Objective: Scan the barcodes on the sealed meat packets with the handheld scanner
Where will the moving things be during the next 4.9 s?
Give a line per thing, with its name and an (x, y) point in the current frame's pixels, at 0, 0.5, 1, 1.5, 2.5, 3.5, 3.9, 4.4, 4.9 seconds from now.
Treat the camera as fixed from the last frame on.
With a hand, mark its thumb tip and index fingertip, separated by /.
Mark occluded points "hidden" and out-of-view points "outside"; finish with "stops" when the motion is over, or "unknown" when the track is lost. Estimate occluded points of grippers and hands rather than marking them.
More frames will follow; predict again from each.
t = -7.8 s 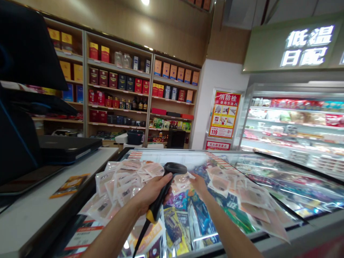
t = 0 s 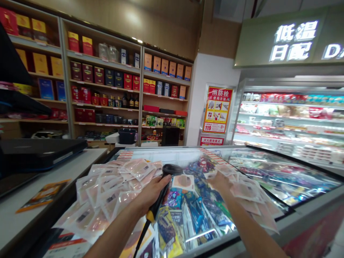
black and yellow barcode scanner: (163, 188) (157, 187) (148, 190) (148, 188) (155, 186) (179, 199) (162, 202) (157, 199) hidden
sealed meat packet: (213, 175) (200, 171) (190, 172) (187, 173) hidden (190, 189) (190, 189) hidden hidden
sealed meat packet: hidden hidden hidden hidden (243, 191) (247, 197) (207, 186) (194, 185) (189, 182)
left hand: (171, 175)/(170, 190) (164, 174)/(166, 188) (154, 176)/(158, 190) (156, 175)/(158, 187) (162, 175)/(162, 190) (186, 184)/(188, 197) (170, 186)/(171, 203) (168, 185)/(170, 197) unknown
right hand: (207, 179)/(216, 173) (206, 174)/(209, 164) (198, 172)/(200, 161) (197, 174)/(197, 161) unknown

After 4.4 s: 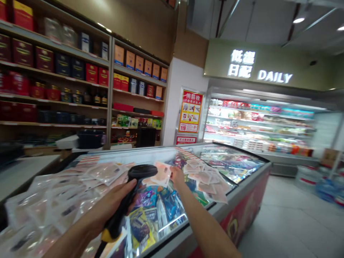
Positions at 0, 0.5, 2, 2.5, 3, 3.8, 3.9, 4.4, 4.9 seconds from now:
black and yellow barcode scanner: (128, 196) hidden (138, 206) (130, 211) (128, 214) (128, 206) (128, 205) (122, 211) (123, 212)
sealed meat packet: hidden hidden hidden hidden (178, 190) (166, 182) (164, 182) (147, 196) (147, 196)
sealed meat packet: hidden hidden hidden hidden hidden hidden hidden (195, 181) (178, 181)
right hand: (171, 167)/(171, 169) (163, 173)/(162, 170) (190, 183)/(191, 179) unknown

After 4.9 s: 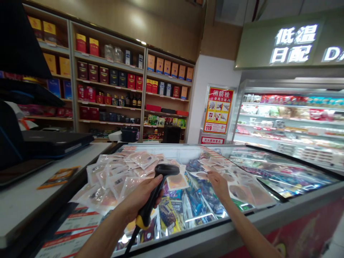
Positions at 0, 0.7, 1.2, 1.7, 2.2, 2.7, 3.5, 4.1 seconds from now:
black and yellow barcode scanner: (156, 189) (149, 189) (153, 187) (161, 187) (161, 189) (157, 186) (157, 187) (167, 190)
sealed meat packet: (204, 176) (183, 171) (179, 180) (179, 180) (179, 180) (179, 180) hidden hidden
sealed meat packet: hidden hidden hidden (221, 178) (204, 183) (191, 175) (175, 180) (183, 182)
left hand: (162, 177)/(164, 188) (156, 175)/(156, 188) (160, 175)/(162, 188) (169, 174)/(168, 188) (167, 176)/(168, 189) (163, 172)/(164, 182) (163, 174)/(165, 183) (173, 177)/(173, 189)
right hand: (210, 176)/(207, 175) (191, 173)/(187, 167) (215, 172)/(220, 170) (222, 180)/(222, 177) (206, 188)/(207, 178) (194, 178)/(195, 170) (178, 175)/(181, 166) (226, 189)/(232, 180)

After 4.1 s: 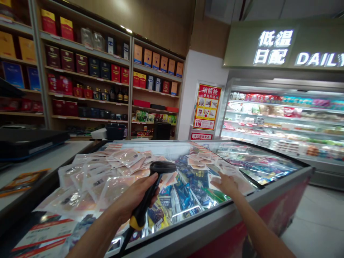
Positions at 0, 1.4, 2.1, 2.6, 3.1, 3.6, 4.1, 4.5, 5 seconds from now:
black and yellow barcode scanner: (151, 188) (135, 186) (136, 187) (142, 189) (141, 188) (132, 190) (131, 188) (136, 188) (141, 181)
sealed meat packet: (220, 183) (160, 177) (160, 177) (160, 177) (160, 177) (160, 177) hidden hidden hidden
sealed meat packet: hidden hidden (195, 163) (201, 165) (196, 163) (178, 163) (161, 171) stops
sealed meat packet: hidden hidden hidden hidden hidden hidden (194, 170) (192, 169) (187, 161)
left hand: (158, 174)/(158, 187) (143, 170)/(145, 181) (143, 171)/(146, 184) (148, 173)/(150, 185) (146, 172)/(149, 183) (139, 173)/(142, 184) (139, 173)/(142, 182) (142, 172)/(145, 184) (146, 168)/(150, 176)
right hand: (212, 181)/(218, 173) (175, 162)/(174, 160) (198, 169)/(195, 168) (208, 165)/(206, 167) (205, 163)/(205, 158) (187, 161)/(189, 157) (172, 163)/(171, 159) (191, 166)/(201, 163) (192, 163)/(195, 155)

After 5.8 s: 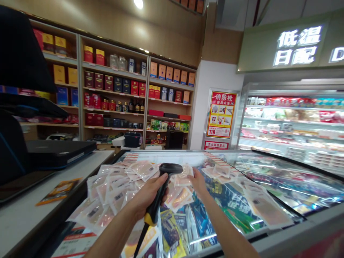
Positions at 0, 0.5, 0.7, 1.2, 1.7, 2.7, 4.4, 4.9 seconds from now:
black and yellow barcode scanner: (160, 188) (172, 182) (173, 181) (173, 181) (172, 185) (173, 181) (172, 184) (168, 183)
sealed meat packet: (212, 172) (212, 172) (211, 170) (217, 174) (213, 168) (185, 176) hidden hidden
sealed meat packet: hidden hidden hidden (213, 181) (213, 181) (213, 181) (212, 172) (197, 171)
left hand: (167, 174)/(169, 184) (177, 170)/(178, 180) (178, 170)/(179, 181) (178, 170)/(179, 181) (177, 172)/(178, 184) (179, 168)/(180, 179) (177, 170)/(180, 180) (173, 168)/(174, 180)
right hand: (189, 175)/(189, 167) (209, 176)/(209, 170) (212, 175)/(211, 178) (221, 178)/(225, 176) (216, 173)/(215, 172) (186, 175)/(187, 177) (221, 174)/(220, 173) (204, 171)/(203, 171)

